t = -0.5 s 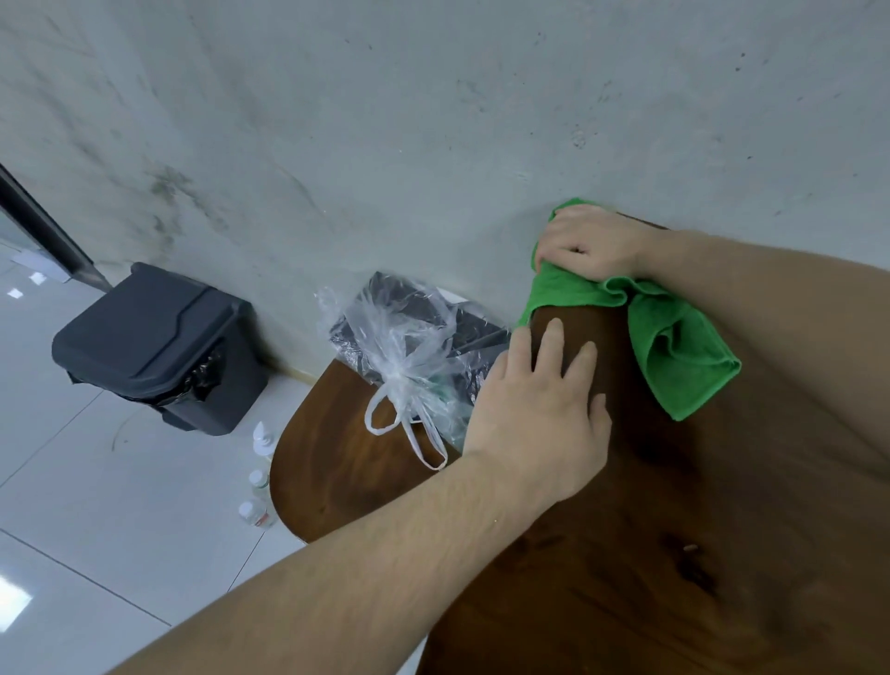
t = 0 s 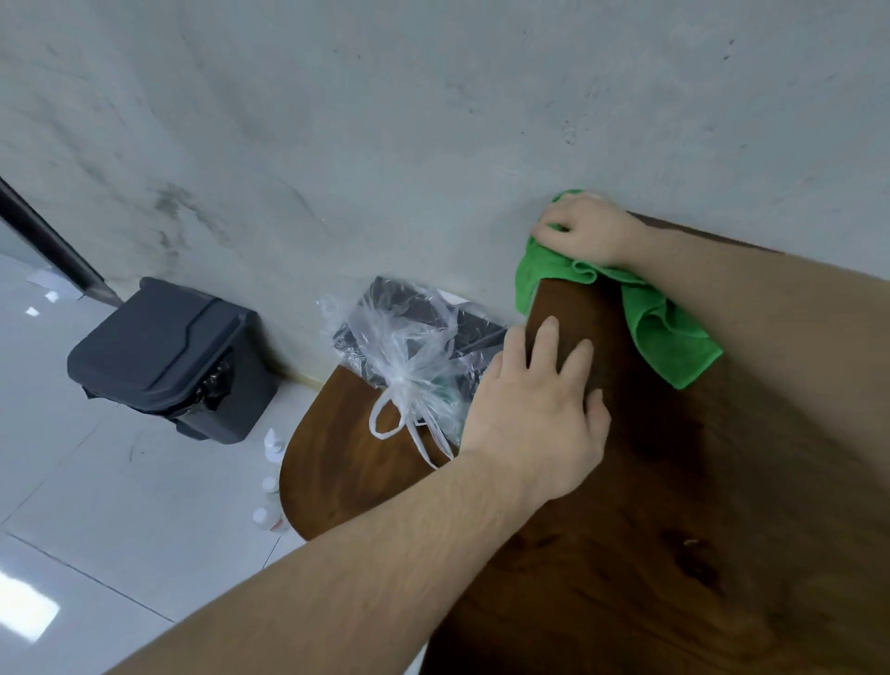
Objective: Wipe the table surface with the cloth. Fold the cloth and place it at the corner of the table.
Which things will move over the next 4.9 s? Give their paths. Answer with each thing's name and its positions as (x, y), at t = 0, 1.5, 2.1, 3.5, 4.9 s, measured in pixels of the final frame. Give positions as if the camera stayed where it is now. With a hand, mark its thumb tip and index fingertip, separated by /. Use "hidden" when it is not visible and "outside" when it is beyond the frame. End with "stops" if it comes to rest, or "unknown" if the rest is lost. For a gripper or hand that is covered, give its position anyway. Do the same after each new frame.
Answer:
green cloth: (626, 292) (769, 607) outside outside (678, 311)
left hand: (594, 391)/(575, 341) (681, 372)/(683, 377) outside (603, 522)/(653, 565) (614, 204)/(609, 197)
right hand: (533, 229)/(553, 246) (853, 456)/(865, 456) outside outside (824, 262)/(830, 258)

